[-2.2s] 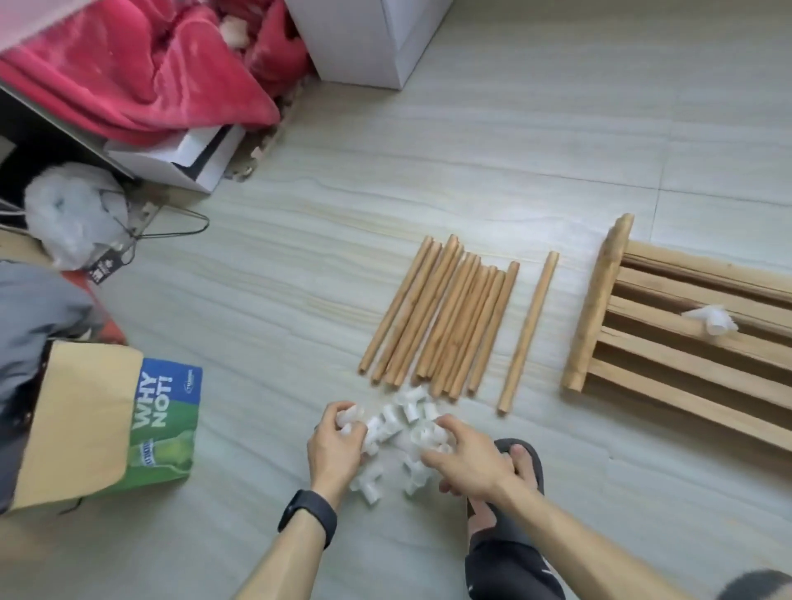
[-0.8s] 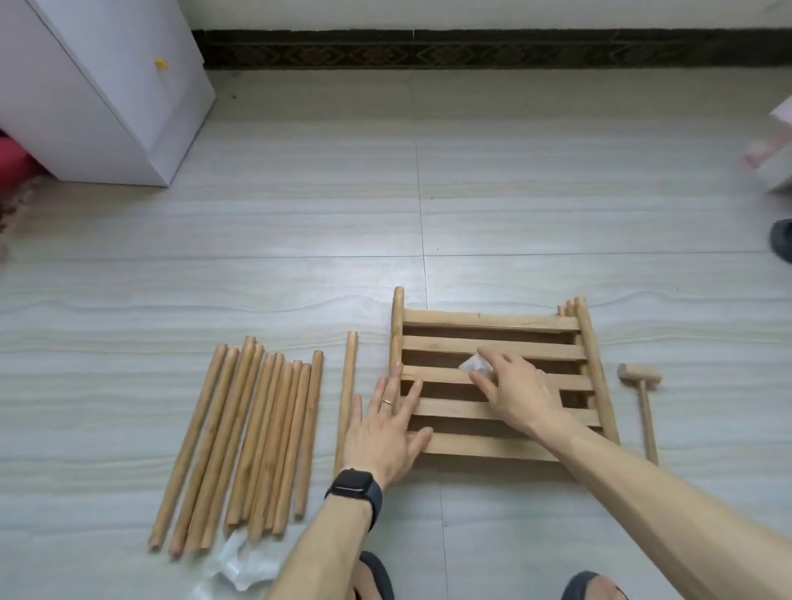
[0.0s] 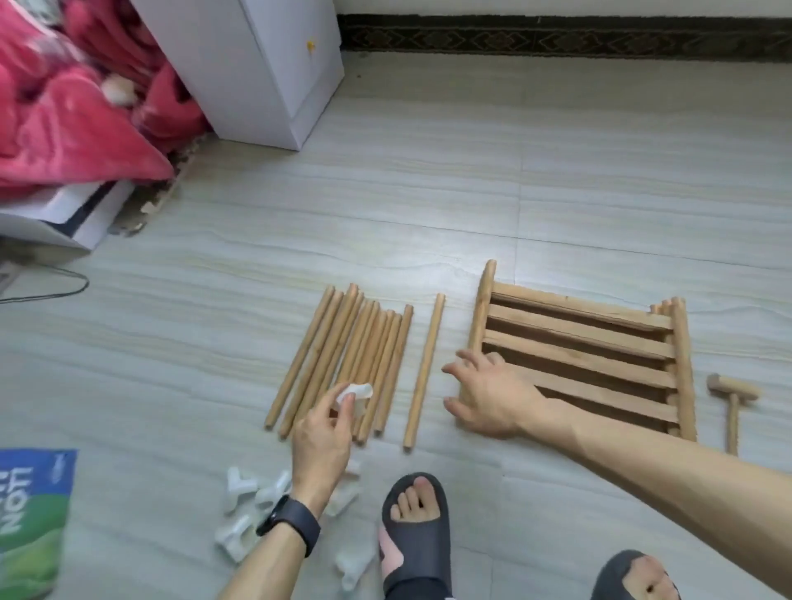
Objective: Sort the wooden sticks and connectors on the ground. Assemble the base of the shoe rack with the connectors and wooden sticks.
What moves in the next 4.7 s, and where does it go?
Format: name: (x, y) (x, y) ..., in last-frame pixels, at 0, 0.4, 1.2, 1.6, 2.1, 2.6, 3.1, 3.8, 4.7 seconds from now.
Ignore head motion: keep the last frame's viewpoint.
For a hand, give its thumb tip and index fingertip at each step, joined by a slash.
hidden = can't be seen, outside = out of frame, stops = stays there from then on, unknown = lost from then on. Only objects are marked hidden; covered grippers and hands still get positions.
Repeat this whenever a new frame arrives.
stack of slatted wooden panels: (582, 359) (582, 359) (567, 368) (553, 365) (674, 402) outside outside outside outside
slatted wooden panel: hidden hidden hidden hidden (531, 358) (531, 358) (531, 358) (551, 359) (564, 409)
left hand: (349, 394)/(354, 382) (258, 510)/(255, 478) (483, 353)/(464, 321) (480, 363)/(466, 344) (633, 380)/(604, 348) outside outside (510, 323)/(499, 304) (470, 417)/(463, 391)
right hand: (443, 396)/(443, 363) (448, 402)/(465, 358) (623, 363)/(638, 345) (646, 411)/(656, 423) outside outside outside (637, 402)/(641, 376) (631, 490)/(649, 472)

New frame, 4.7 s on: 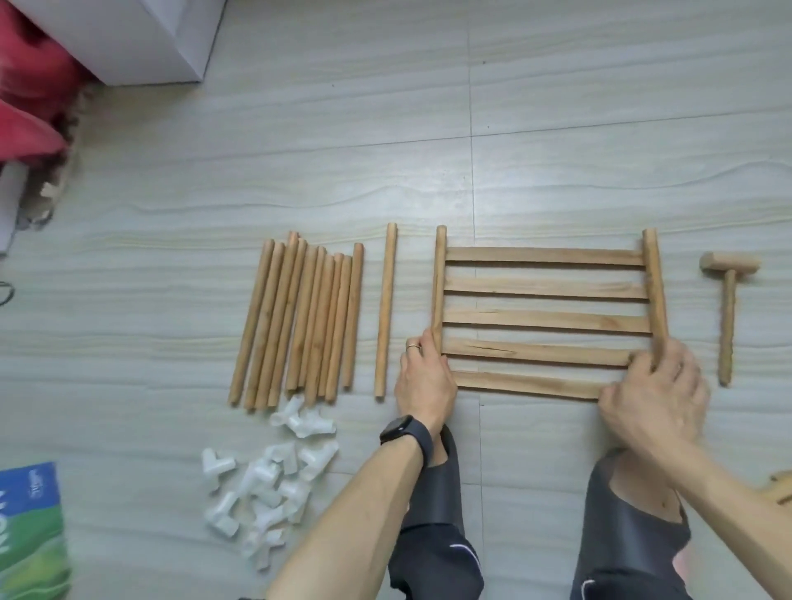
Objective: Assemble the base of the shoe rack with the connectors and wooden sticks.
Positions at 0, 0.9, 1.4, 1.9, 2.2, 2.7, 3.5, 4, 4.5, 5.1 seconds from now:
slatted wooden panel: (547, 322) (565, 338) (552, 340) (552, 340) (552, 340) (549, 340) (540, 328) (554, 328) stops
white plastic connector: hidden (320, 420) (437, 314) (480, 276) (482, 261) (473, 231) (449, 233) (458, 228) stops
white plastic connector: hidden hidden hidden hidden hidden hidden hidden (284, 409) (287, 420) (451, 326)
left hand: (440, 353)/(430, 326) (317, 413)/(317, 407) (421, 301)/(434, 304) (476, 285)/(473, 274) (479, 274)/(477, 257) (463, 256)/(455, 253) (453, 269)/(446, 257) (392, 299)/(390, 280) (280, 427)/(269, 417) (443, 322)/(440, 307)
right hand: (621, 396)/(640, 373) (506, 415)/(483, 356) (432, 308)/(441, 291) (495, 270)/(485, 276) (492, 246)/(484, 262) (475, 215)/(484, 215) (451, 224)/(455, 240) (472, 279)/(487, 262) (478, 394)/(488, 349) (470, 303)/(451, 312)

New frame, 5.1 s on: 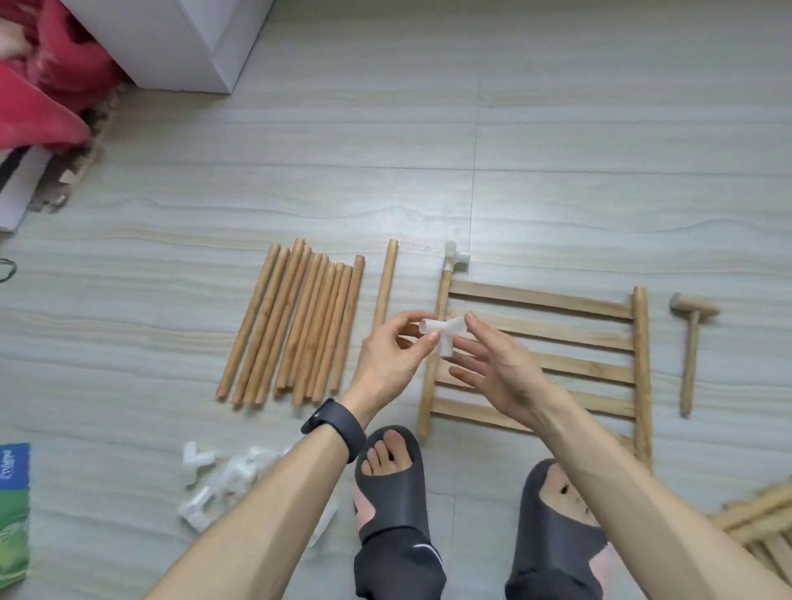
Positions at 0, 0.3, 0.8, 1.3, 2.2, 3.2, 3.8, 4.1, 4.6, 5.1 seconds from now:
white plastic connector: (444, 332) (520, 318) (548, 294) (659, 256) (630, 267) (619, 264) stops
white plastic connector: hidden hidden hidden hidden hidden hidden (262, 471) (260, 423) (440, 403) (453, 427)
left hand: (437, 331)/(436, 318) (508, 322)/(510, 311) (547, 308)/(558, 294) (467, 320)/(451, 282) (467, 320)/(451, 283) (307, 405)/(283, 380) (273, 480)/(260, 468) (256, 420)/(253, 407) (433, 379)/(421, 396) (438, 412)/(437, 416)
right hand: (463, 315)/(445, 323) (529, 316)/(515, 320) (548, 299)/(536, 310) (650, 246)/(659, 246) (643, 266)/(638, 271) (472, 402)/(466, 354) (481, 420)/(472, 367) (474, 411)/(472, 363) (437, 399)/(431, 410) (455, 427)/(453, 427)

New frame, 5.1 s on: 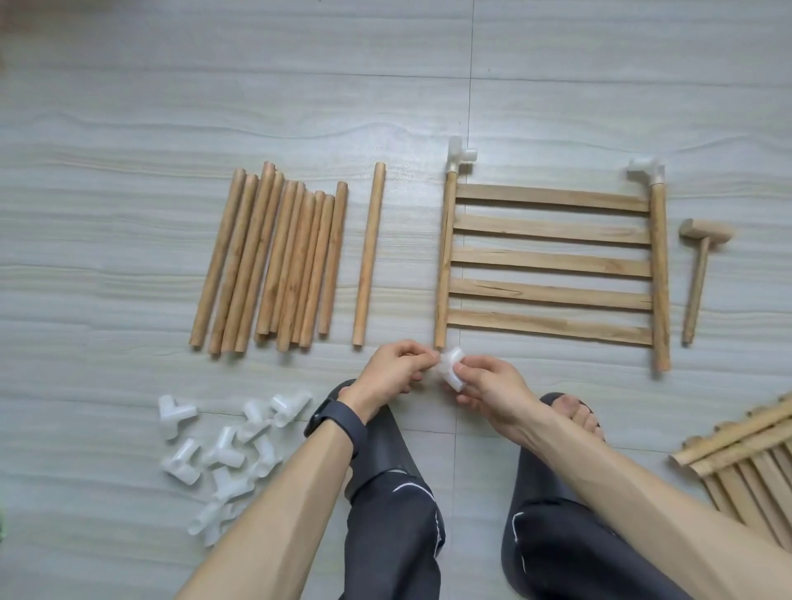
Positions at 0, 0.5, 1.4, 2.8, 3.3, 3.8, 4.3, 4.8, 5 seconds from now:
slatted wooden panel: (552, 262) (552, 262) (552, 262) (568, 255) stops
white plastic connector: (452, 367) (441, 372) (440, 347) (455, 336) stops
white plastic connector: hidden hidden hidden hidden hidden (280, 404) (476, 297) (558, 332) (603, 325)
left hand: (436, 353)/(435, 357) (434, 361)/(428, 353) (430, 361)/(430, 326) (444, 346)/(438, 314) (335, 340)/(337, 321) (286, 402)/(274, 387) (469, 276)/(482, 312) (544, 290)/(538, 343) (529, 290)/(511, 308)
right hand: (453, 367)/(452, 367) (477, 345)/(475, 335) (446, 359)/(451, 348) (442, 347)/(473, 303) (445, 353)/(445, 304) (470, 357)/(432, 344) (482, 329)/(485, 295) (549, 335)/(552, 317) (589, 327)/(593, 323)

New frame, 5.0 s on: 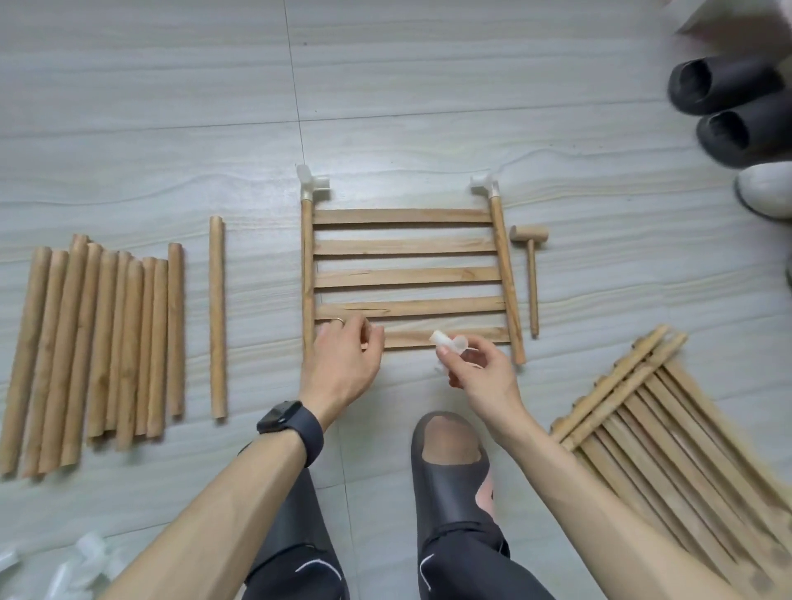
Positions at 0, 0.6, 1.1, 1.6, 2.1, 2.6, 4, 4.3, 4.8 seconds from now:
white plastic connector: (311, 183) (311, 183) (311, 183) (311, 183) (311, 183) (311, 183) (311, 183) (290, 196) (275, 211)
white plastic connector: (449, 343) (526, 388) (527, 382) (519, 376) (499, 378) stops
round wooden stick: (218, 318) (218, 318) (218, 318) (218, 318) (218, 318) (218, 318) (432, 209) (412, 198) (385, 193)
left hand: (379, 323)/(370, 343) (344, 366)/(356, 332) (350, 376)/(357, 328) (348, 377)/(355, 328) (351, 382)/(357, 341) (215, 360)/(191, 357) (289, 209)/(263, 200) (300, 211)/(280, 180) (284, 228)/(277, 205)
right hand: (440, 346)/(444, 341) (515, 382)/(520, 384) (520, 373)/(528, 377) (516, 363)/(525, 372) (493, 362)/(534, 345) (313, 354)/(314, 308) (406, 200)/(404, 210) (394, 191)/(392, 198) (362, 190)/(361, 197)

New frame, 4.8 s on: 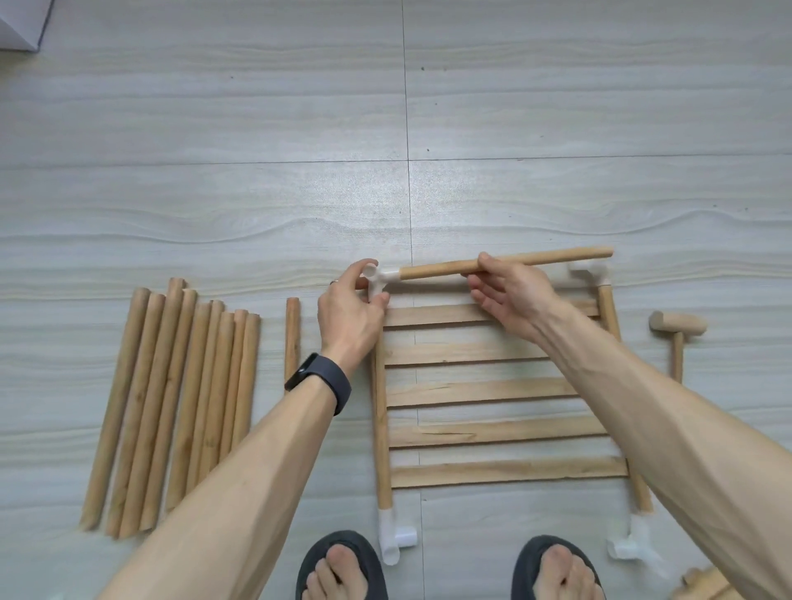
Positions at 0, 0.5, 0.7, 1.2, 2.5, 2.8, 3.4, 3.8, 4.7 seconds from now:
slatted wooden panel: (497, 390) (493, 395) (493, 395) (487, 404) (477, 408) (459, 440) (442, 439) (440, 443) (455, 460)
white plastic connector: (592, 271) (572, 270) (579, 273) (569, 258) (553, 253) (504, 255) (475, 248) (467, 254) (447, 273)
round wooden stick: (505, 261) (490, 267) (499, 265) (486, 260) (467, 273) hidden hidden hidden hidden
left hand: (384, 294)/(379, 265) (388, 300)/(382, 252) (426, 284)/(418, 270) (413, 286)/(400, 277) (403, 299)/(396, 284) (525, 254)/(508, 238) (491, 243)/(481, 247) (483, 253)/(472, 258) (464, 270)/(453, 276)
right hand: (478, 255)/(476, 263) (587, 267)/(590, 278) (570, 277)/(600, 243) (578, 254)/(579, 238) (551, 275)/(560, 253) (509, 278)/(517, 253) (484, 272)/(493, 263) (479, 277)/(489, 280) (471, 291)/(479, 293)

